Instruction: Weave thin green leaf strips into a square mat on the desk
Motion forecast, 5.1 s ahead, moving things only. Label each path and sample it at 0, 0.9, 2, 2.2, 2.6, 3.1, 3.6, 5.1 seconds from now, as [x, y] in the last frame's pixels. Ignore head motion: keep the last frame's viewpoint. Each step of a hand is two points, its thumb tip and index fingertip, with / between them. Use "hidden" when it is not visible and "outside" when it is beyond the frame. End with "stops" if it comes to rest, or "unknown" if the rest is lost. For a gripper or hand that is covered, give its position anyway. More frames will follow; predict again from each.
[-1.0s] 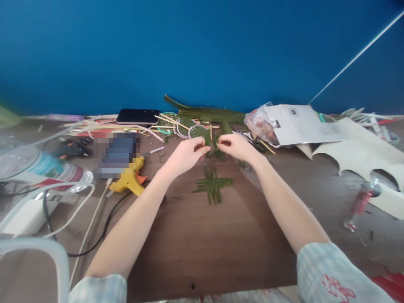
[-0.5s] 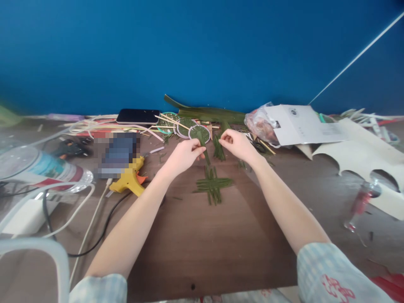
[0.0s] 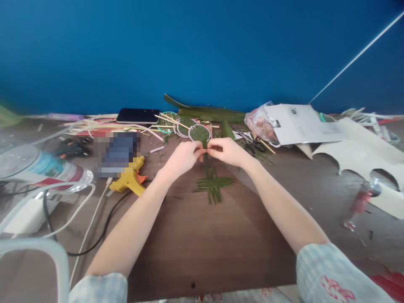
wide green leaf piece: [227, 129] [227, 129] [227, 129] [227, 128] [204, 134] [202, 141] [201, 141] [200, 146]
left hand: [204, 151]/[201, 160] [208, 150]/[203, 160] [202, 152]/[203, 158] [202, 151]/[202, 156] [203, 137]/[200, 134] [196, 146]/[202, 137] [204, 144]/[205, 138] [203, 148]/[202, 145]
right hand: [210, 152]/[211, 156] [222, 147]/[223, 148] [227, 136]/[226, 136] [233, 133]/[228, 130] [214, 140]/[216, 131] [209, 143]/[208, 144] [209, 145]/[207, 147] [210, 145]/[210, 149]

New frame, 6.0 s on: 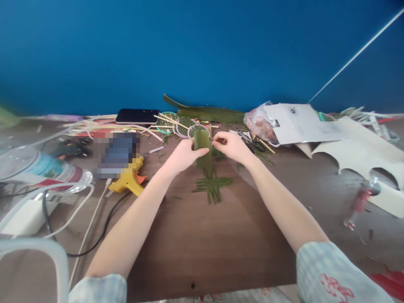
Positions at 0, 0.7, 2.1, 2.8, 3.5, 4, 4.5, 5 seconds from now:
left hand: [207, 150]/[207, 147] [204, 150]/[202, 148] [206, 153]/[203, 153] [210, 154]/[209, 153] [203, 151]/[204, 152] [205, 152]/[205, 151] [208, 153]/[207, 155] [207, 152]/[206, 150]

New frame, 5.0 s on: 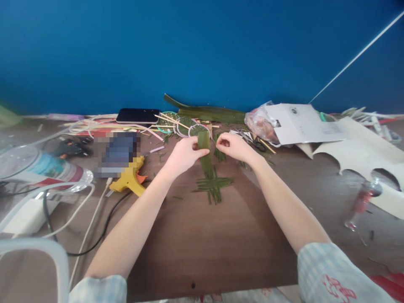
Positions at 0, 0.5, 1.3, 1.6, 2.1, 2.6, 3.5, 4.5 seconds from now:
right hand: [219, 148]/[219, 149] [212, 152]/[214, 155] [212, 151]/[214, 153] [212, 150]/[213, 153] [212, 151]/[217, 154] [212, 151]/[214, 153] [222, 149]/[223, 149] [209, 153]/[212, 156]

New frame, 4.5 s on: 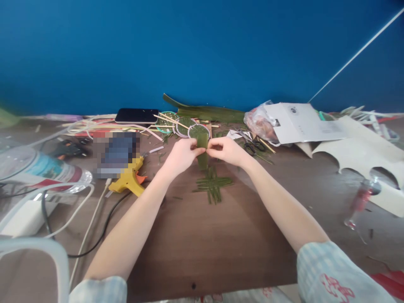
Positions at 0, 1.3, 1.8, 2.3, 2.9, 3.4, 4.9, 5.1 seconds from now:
left hand: [203, 151]/[203, 153] [205, 151]/[205, 155] [205, 152]/[208, 154] [205, 150]/[202, 155] [206, 153]/[201, 156] [210, 154]/[203, 159] [208, 154]/[205, 159] [209, 156]/[206, 161]
right hand: [209, 153]/[212, 156] [208, 153]/[211, 156] [211, 152]/[214, 155] [220, 147]/[222, 148] [208, 154]/[210, 157] [213, 151]/[215, 154] [212, 155]/[215, 156] [215, 151]/[218, 153]

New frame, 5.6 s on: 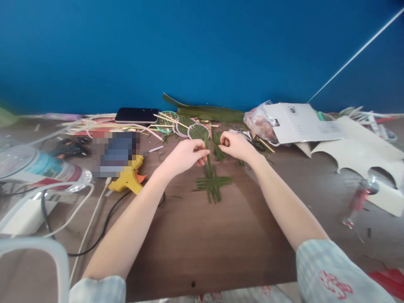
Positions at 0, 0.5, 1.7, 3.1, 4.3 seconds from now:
thin green leaf strip: hidden hidden [209, 145] [206, 145] [208, 162]
left hand: [208, 153]/[204, 159] [205, 153]/[203, 161] [204, 152]/[203, 156] [205, 145]/[202, 148] [209, 180]/[206, 166]
right hand: [222, 147]/[223, 146] [210, 152]/[212, 155] [215, 148]/[217, 150] [209, 150]/[210, 151] [216, 169]/[216, 167]

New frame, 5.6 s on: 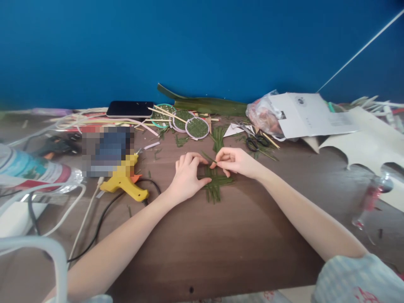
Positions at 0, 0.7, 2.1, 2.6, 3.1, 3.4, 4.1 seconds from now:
thin green leaf strip: [211, 160] [211, 158] [215, 165] [212, 168] stops
right hand: [218, 166]/[219, 163] [216, 162]/[219, 161] [218, 171]/[218, 170] [219, 172]/[219, 172] [216, 171]/[218, 172] [212, 171]/[219, 172] [214, 174]/[219, 174]

